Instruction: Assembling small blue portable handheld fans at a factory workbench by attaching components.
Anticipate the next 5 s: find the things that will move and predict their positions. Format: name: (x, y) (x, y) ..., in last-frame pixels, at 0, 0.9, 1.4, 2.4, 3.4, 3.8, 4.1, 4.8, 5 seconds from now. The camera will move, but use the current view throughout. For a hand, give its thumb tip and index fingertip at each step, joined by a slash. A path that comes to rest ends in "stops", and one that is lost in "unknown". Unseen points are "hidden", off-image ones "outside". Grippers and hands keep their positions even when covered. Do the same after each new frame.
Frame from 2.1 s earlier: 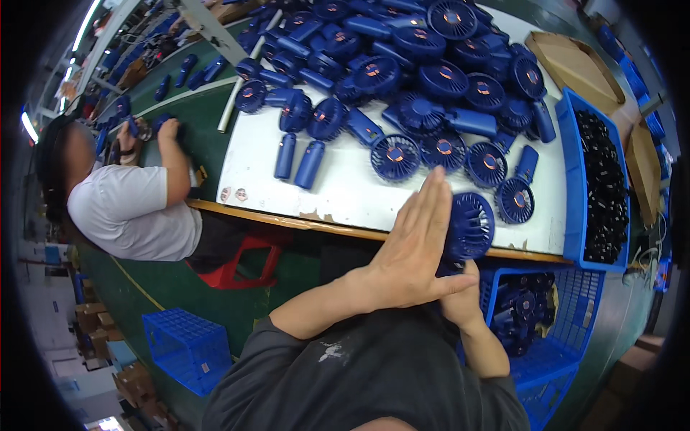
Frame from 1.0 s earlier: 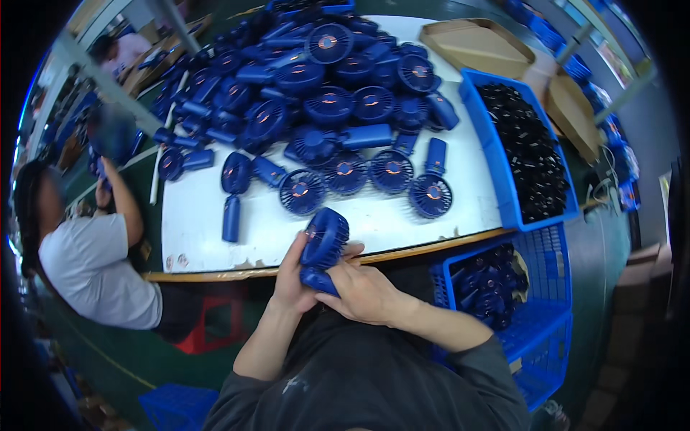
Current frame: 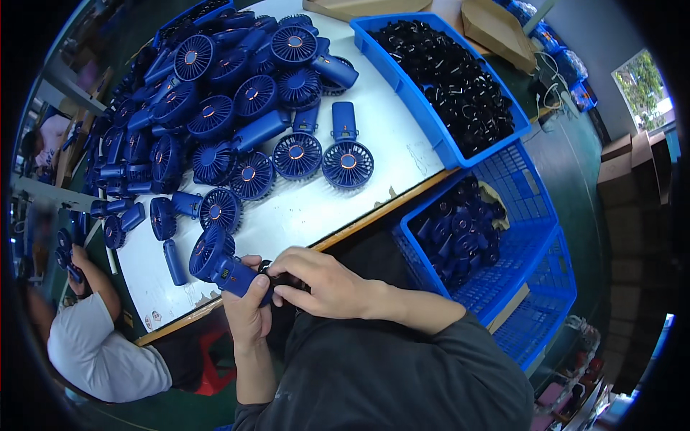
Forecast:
blue handheld fan: (222, 264) (278, 266) (464, 228) hidden hidden hidden hidden hidden hidden
blue handheld fan: (167, 234) (167, 234) (165, 233) (227, 268) (241, 246) (239, 261) (246, 268) (460, 194) (478, 215)
small black plastic clip: hidden hidden hidden hidden (297, 262) (284, 252) (249, 277) hidden hidden
left hand: (265, 277)/(256, 259) (345, 284)/(280, 223) (180, 248)/(147, 240) (276, 311)/(268, 288) (291, 271)/(286, 249) (290, 277)/(284, 257) (255, 281)/(289, 274) (113, 227)/(100, 247) (120, 222)/(108, 242)
right hand: (281, 288)/(274, 271) (306, 283)/(310, 240) (476, 233)/(484, 226) (433, 89)/(432, 83) (305, 255)/(299, 252) (289, 265)/(285, 252) (269, 278)/(240, 265) (440, 222)/(448, 206) (474, 228)/(487, 220)

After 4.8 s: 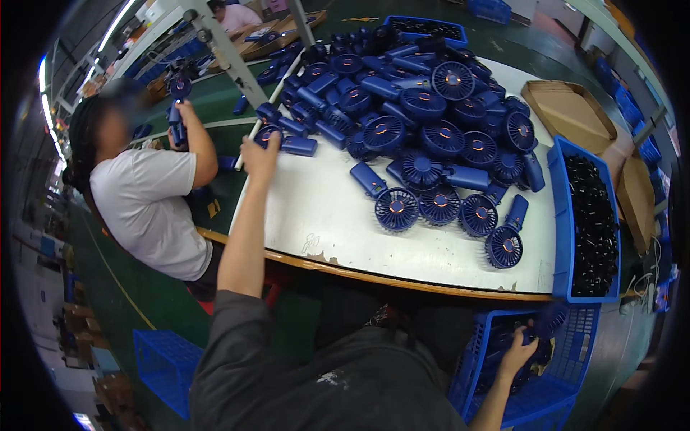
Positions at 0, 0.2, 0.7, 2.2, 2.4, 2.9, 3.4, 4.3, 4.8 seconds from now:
blue handheld fan: (544, 322) (534, 350) hidden hidden hidden hidden hidden hidden hidden
blue handheld fan: (280, 140) (290, 136) (365, 233) (397, 245) (386, 250) (392, 263) (486, 305) hidden hidden
blue handheld fan: (387, 199) (387, 199) (387, 199) (387, 199) (387, 199) (387, 199) (387, 199) (424, 278) (411, 250)
small black plastic clip: hidden hidden hidden (439, 274) (421, 280) (393, 262) hidden hidden hidden
left hand: (282, 132)/(250, 134) (285, 133)/(255, 136) (351, 219)/(341, 184) (428, 278)/(431, 260) (414, 283)/(417, 268) (382, 262)/(419, 276) (419, 252)/(426, 199) (423, 259)/(433, 262) (417, 302)/(427, 282)
right hand: (518, 333)/(530, 325) (524, 358)/(537, 359) (443, 310)/(456, 280) (448, 285)/(451, 260) (428, 287)/(425, 269) (403, 279)/(400, 253) (457, 325)/(468, 301) (403, 316)/(415, 302) (586, 229)/(583, 222)

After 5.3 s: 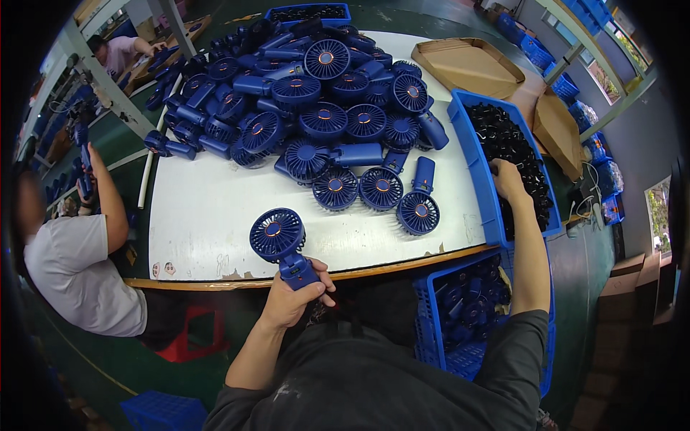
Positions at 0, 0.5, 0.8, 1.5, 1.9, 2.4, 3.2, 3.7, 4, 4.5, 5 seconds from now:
blue handheld fan: (284, 248) (278, 250) (278, 252) (286, 246) (308, 261) (317, 251) (393, 274) (487, 288) (481, 292) hidden hidden
blue handheld fan: hidden hidden hidden hidden hidden hidden (228, 197) (228, 197) (245, 204) (332, 271) (329, 254)
small black plastic clip: hidden hidden hidden (339, 269) (310, 266) hidden hidden hidden hidden hidden hidden
left hand: (323, 287)/(322, 267) (321, 284)/(319, 267) (320, 283)/(320, 266) (335, 274)/(329, 257) (326, 290)/(342, 282) (341, 276)/(339, 249) (399, 296)/(389, 246) (246, 228)/(221, 201) (254, 234)/(227, 203) (321, 259)/(335, 247) (356, 307)/(367, 283)
right hand: (494, 172)/(491, 167) (503, 174)/(501, 172) (505, 168)/(503, 162) (344, 282)/(346, 266) (331, 274)/(318, 256) (324, 292)/(331, 254) (366, 308)/(367, 283) (479, 300)/(488, 294) (472, 300)/(478, 295) (334, 312)/(341, 291) (493, 165)/(495, 159)

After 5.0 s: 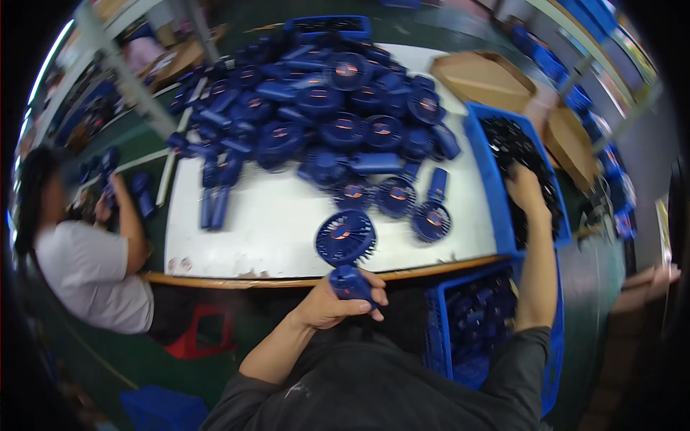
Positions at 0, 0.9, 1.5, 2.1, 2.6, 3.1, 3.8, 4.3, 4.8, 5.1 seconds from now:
blue handheld fan: (347, 253) (311, 259) (305, 265) (321, 245) (338, 269) (332, 255) (492, 311) hidden hidden hidden
blue handheld fan: (209, 186) (209, 186) (209, 186) (209, 186) (209, 186) (209, 186) (216, 184) (297, 250) (344, 262) (317, 251)
left hand: (369, 308)/(381, 285) (356, 294)/(358, 281) (353, 296)/(353, 280) (374, 273)/(371, 262) (376, 301)/(380, 298) (354, 274)/(362, 255) (217, 186)/(195, 178) (302, 260)/(289, 234) (336, 285)/(377, 264) (336, 300)/(352, 269)
right hand: (506, 178)/(508, 173) (512, 181)/(518, 174) (510, 172)/(522, 169) (374, 275)/(385, 256) (370, 275)/(358, 259) (350, 293)/(351, 257) (487, 323)/(498, 320) (367, 313)/(372, 285) (365, 294)/(372, 280) (509, 178)/(510, 172)

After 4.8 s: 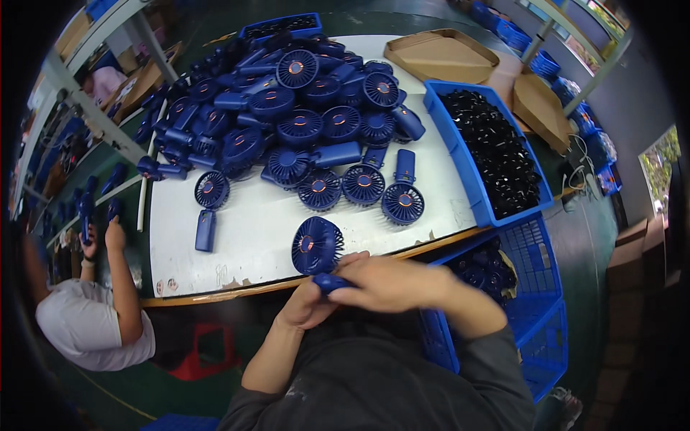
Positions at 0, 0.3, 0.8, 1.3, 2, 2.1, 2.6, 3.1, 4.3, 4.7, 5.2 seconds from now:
blue handheld fan: (320, 256) (291, 250) (273, 254) (267, 258) (271, 259) (269, 260) (278, 253) (287, 244) (438, 261) (488, 275) hidden
blue handheld fan: (210, 203) (210, 203) (210, 203) (210, 203) (210, 203) (210, 203) (210, 203) (210, 203) (210, 203) (219, 200) (334, 266)
left hand: (314, 282)/(355, 254) (316, 297)/(329, 263) (307, 282)/(307, 272) (304, 281)/(302, 272) (307, 279)/(306, 272) (306, 280)/(305, 272) (314, 276)/(314, 266) (325, 260)/(326, 242) (298, 223)/(253, 190) (224, 220)/(195, 198) (324, 257)/(322, 243)
right hand: (347, 286)/(353, 271) (482, 149)/(481, 142) (483, 150)/(481, 144) (486, 149)/(484, 141) (474, 154)/(475, 150) (477, 152)/(479, 148) (494, 136)/(491, 140) (345, 276)/(343, 264) (404, 291)/(409, 264) (479, 290)/(491, 284) (338, 309)/(342, 290)

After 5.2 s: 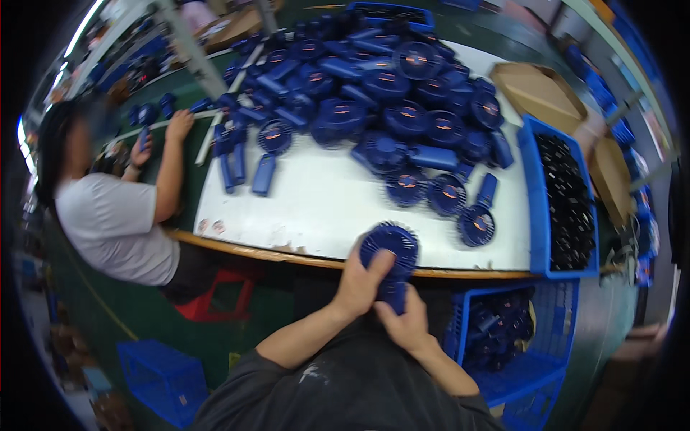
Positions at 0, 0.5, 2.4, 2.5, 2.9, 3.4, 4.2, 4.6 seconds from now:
blue handheld fan: (390, 262) (369, 242) (515, 310) (514, 312) hidden hidden hidden hidden
blue handheld fan: (272, 150) (272, 150) (267, 146) (267, 147) (333, 222) (395, 245) (360, 233) (351, 228)
left hand: (388, 250)/(386, 236) (384, 294)/(393, 274) (281, 170)/(254, 145) (280, 169)/(254, 145) (352, 237)/(344, 217) (382, 260)/(416, 252) (384, 279)/(384, 265) (396, 265)/(394, 247)
right hand: (378, 305)/(388, 287) (551, 204)/(555, 194) (507, 318)/(520, 314) (506, 322)/(518, 318) (463, 303)/(467, 290) (385, 294)/(394, 276) (555, 194)/(554, 186) (416, 255)/(416, 240)

